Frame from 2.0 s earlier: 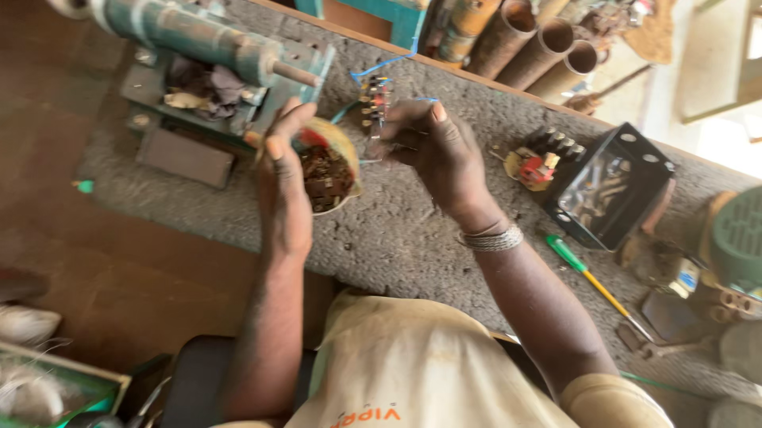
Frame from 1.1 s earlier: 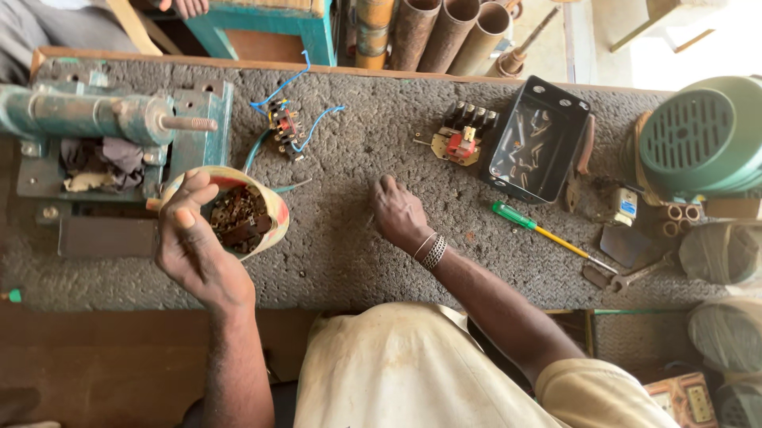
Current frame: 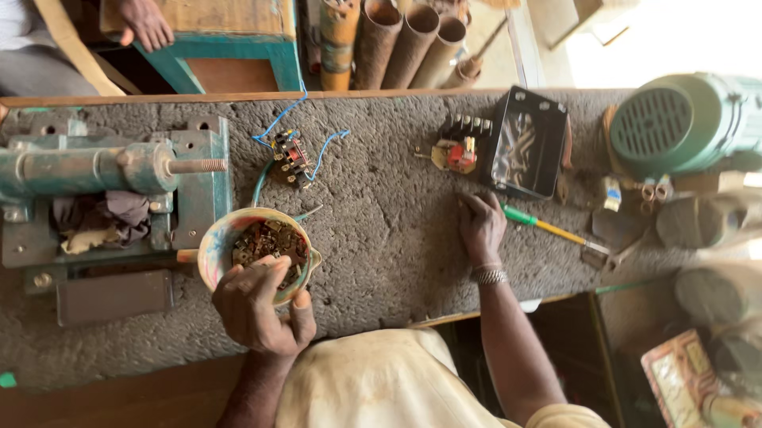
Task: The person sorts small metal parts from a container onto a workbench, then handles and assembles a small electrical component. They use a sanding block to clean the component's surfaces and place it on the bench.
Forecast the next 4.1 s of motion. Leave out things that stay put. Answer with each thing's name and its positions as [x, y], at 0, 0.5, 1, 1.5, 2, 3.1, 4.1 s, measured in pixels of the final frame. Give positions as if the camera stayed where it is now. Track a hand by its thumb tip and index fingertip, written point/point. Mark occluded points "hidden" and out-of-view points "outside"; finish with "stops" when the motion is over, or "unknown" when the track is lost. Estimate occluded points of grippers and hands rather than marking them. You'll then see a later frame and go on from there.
black electrical contact block with metal terminals: [602, 193] [602, 193] [602, 193] [602, 193] [575, 203] [596, 243] [531, 239]
small brown sandpaper piece: [593, 257] [593, 257] [593, 257] [593, 257] [593, 257] [593, 257] [616, 247]
left hand: [302, 292]/[279, 265] [305, 307]/[275, 276] [282, 315]/[234, 270] [353, 302]/[317, 284] [536, 288]/[528, 253] [622, 262]/[612, 215] [527, 242]/[525, 230]
right hand: [463, 204]/[463, 198] [428, 196]/[426, 192] [262, 286]/[262, 257] [472, 235]/[474, 227] [563, 204]/[597, 191] [567, 267]/[600, 238] [627, 251]/[634, 242]

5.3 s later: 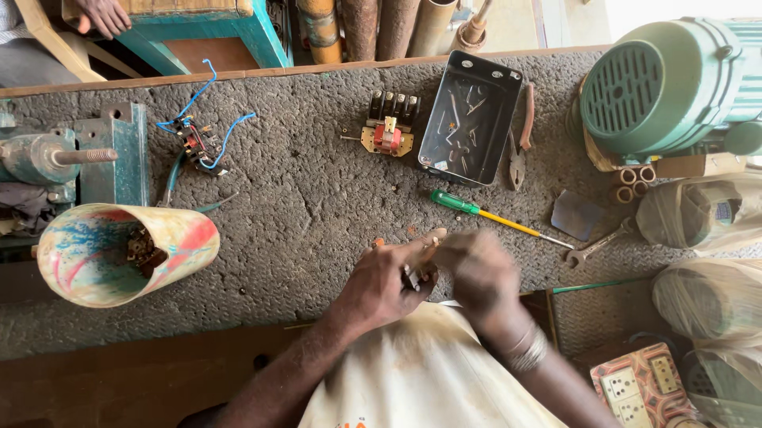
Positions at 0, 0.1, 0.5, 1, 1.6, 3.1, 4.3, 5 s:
black electrical contact block with metal terminals: [417, 269] [413, 273] [419, 267] [420, 264] [422, 261] [430, 256] [424, 253] [424, 262]
small brown sandpaper piece: [443, 256] [422, 273] [423, 267] [401, 278] [448, 240] [435, 268] [427, 266] [507, 218]
left hand: [429, 278]/[433, 240] [432, 279]/[436, 234] [435, 282]/[437, 238] [437, 284]/[435, 264] [442, 284]/[426, 210] [433, 280]/[441, 210] [432, 273]/[439, 210] [441, 276]/[449, 216]
right hand: [455, 264]/[431, 252] [438, 279]/[422, 264] [448, 274]/[434, 261] [437, 286]/[420, 272] [471, 241]/[458, 235] [444, 275]/[431, 269] [458, 270]/[434, 262] [507, 222]/[501, 223]

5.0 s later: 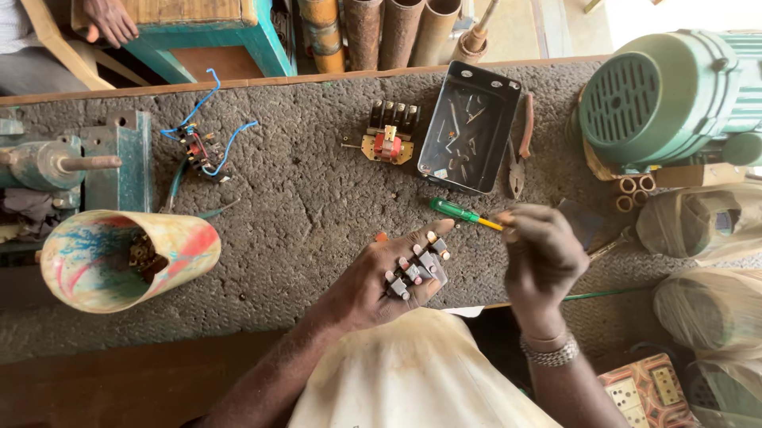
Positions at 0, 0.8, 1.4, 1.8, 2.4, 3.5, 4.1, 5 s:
black electrical contact block with metal terminals: [418, 266] [414, 276] [431, 253] [428, 250] [423, 260] [418, 255] [409, 251] [413, 267]
small brown sandpaper piece: [502, 222] [404, 281] [454, 217] [451, 213] [438, 231] [422, 267] [414, 264] [427, 246]
left hand: [438, 280]/[446, 220] [451, 296]/[450, 257] [433, 268]/[429, 237] [434, 265]/[434, 221] [439, 271]/[436, 221] [417, 273]/[424, 224] [419, 271]/[424, 221] [418, 282]/[426, 231]
right hand: [503, 227]/[497, 227] [431, 290]/[412, 278] [458, 230]/[454, 224] [456, 225]/[453, 220] [456, 236]/[448, 229] [430, 266]/[411, 257] [431, 262]/[416, 259] [433, 265]/[419, 253]

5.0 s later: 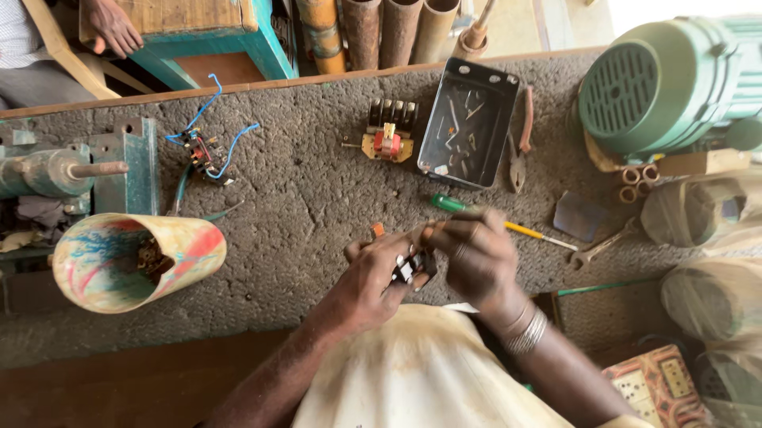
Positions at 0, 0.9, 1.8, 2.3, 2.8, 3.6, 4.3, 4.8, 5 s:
black electrical contact block with metal terminals: [413, 264] [416, 251] [438, 245] [436, 238] [422, 234] [427, 246] [437, 254] [428, 263] [429, 260]
small brown sandpaper piece: [425, 241] [427, 246] [484, 214] [471, 229] [459, 236] [462, 231] [462, 231] [461, 241] [459, 238]
left hand: [419, 279]/[426, 228] [428, 269]/[429, 212] [457, 281]/[445, 191] [446, 262]/[439, 185] [432, 239]/[430, 186] [448, 258]/[433, 184] [447, 263]/[438, 189] [454, 272]/[443, 227] [452, 265]/[448, 218]
right hand: [433, 261]/[417, 248] [451, 246]/[435, 246] [490, 230]/[487, 216] [470, 239]/[466, 227] [469, 243]/[463, 230] [470, 243]/[460, 235] [473, 241]/[462, 232] [471, 254]/[463, 248] [466, 252]/[458, 249]

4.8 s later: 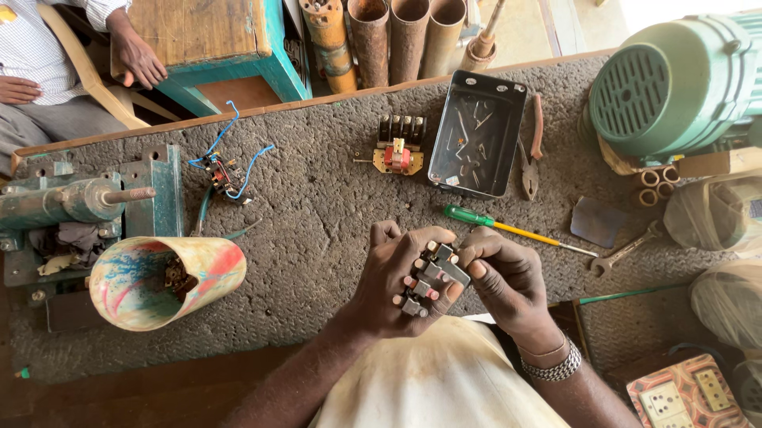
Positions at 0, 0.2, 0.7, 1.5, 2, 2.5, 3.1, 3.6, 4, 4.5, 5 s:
black electrical contact block with metal terminals: [431, 278] [431, 275] [425, 270] [432, 276] [423, 271] [430, 272] [416, 258] [425, 258] [419, 260] [432, 263] [428, 259]
small brown sandpaper piece: [464, 256] [462, 252] [458, 242] [473, 233] [450, 263] [471, 248] [455, 246] [454, 249] [450, 251] [460, 246] [487, 239]
left hand: [458, 287]/[444, 242] [455, 280]/[448, 233] [451, 274]/[443, 225] [448, 293]/[434, 218] [445, 292]/[436, 228] [445, 298]/[437, 225] [427, 267]/[416, 225] [419, 265]/[423, 239] [429, 264]/[429, 221] [437, 278]/[438, 226] [432, 263]/[438, 225]
right hand: [474, 268]/[466, 262] [469, 266]/[462, 263] [475, 248]/[467, 237] [485, 243]/[481, 233] [462, 280]/[447, 269] [477, 256]/[477, 254] [460, 258]/[454, 248] [458, 260]/[455, 252] [455, 264]/[450, 255] [468, 256]/[464, 248] [486, 240]/[485, 236]

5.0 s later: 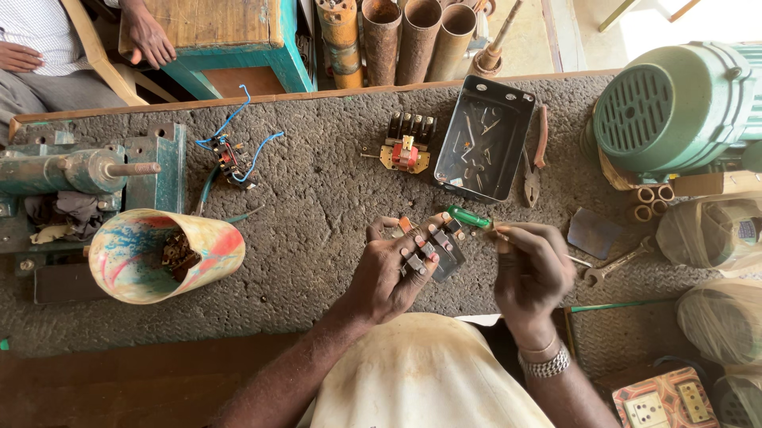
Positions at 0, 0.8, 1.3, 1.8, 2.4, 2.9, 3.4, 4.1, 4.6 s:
small brown sandpaper piece: [492, 234] [449, 262] [414, 291] [459, 258] [474, 245] [457, 267] [430, 294] [431, 277] [462, 256]
left hand: [437, 255]/[444, 219] [440, 263]/[442, 251] [443, 261]/[442, 232] [442, 262]/[435, 260] [449, 264]/[449, 232] [449, 265]/[449, 220] [453, 263]/[450, 213] [447, 265]/[443, 235] [450, 264]/[456, 230]
right hand: [491, 234]/[490, 231] [457, 249]/[452, 262] [425, 300]/[432, 303] [456, 249]/[462, 253] [473, 245]/[471, 251] [445, 269]/[441, 280] [454, 258]/[461, 258] [434, 271]/[443, 276] [461, 255]/[473, 256]

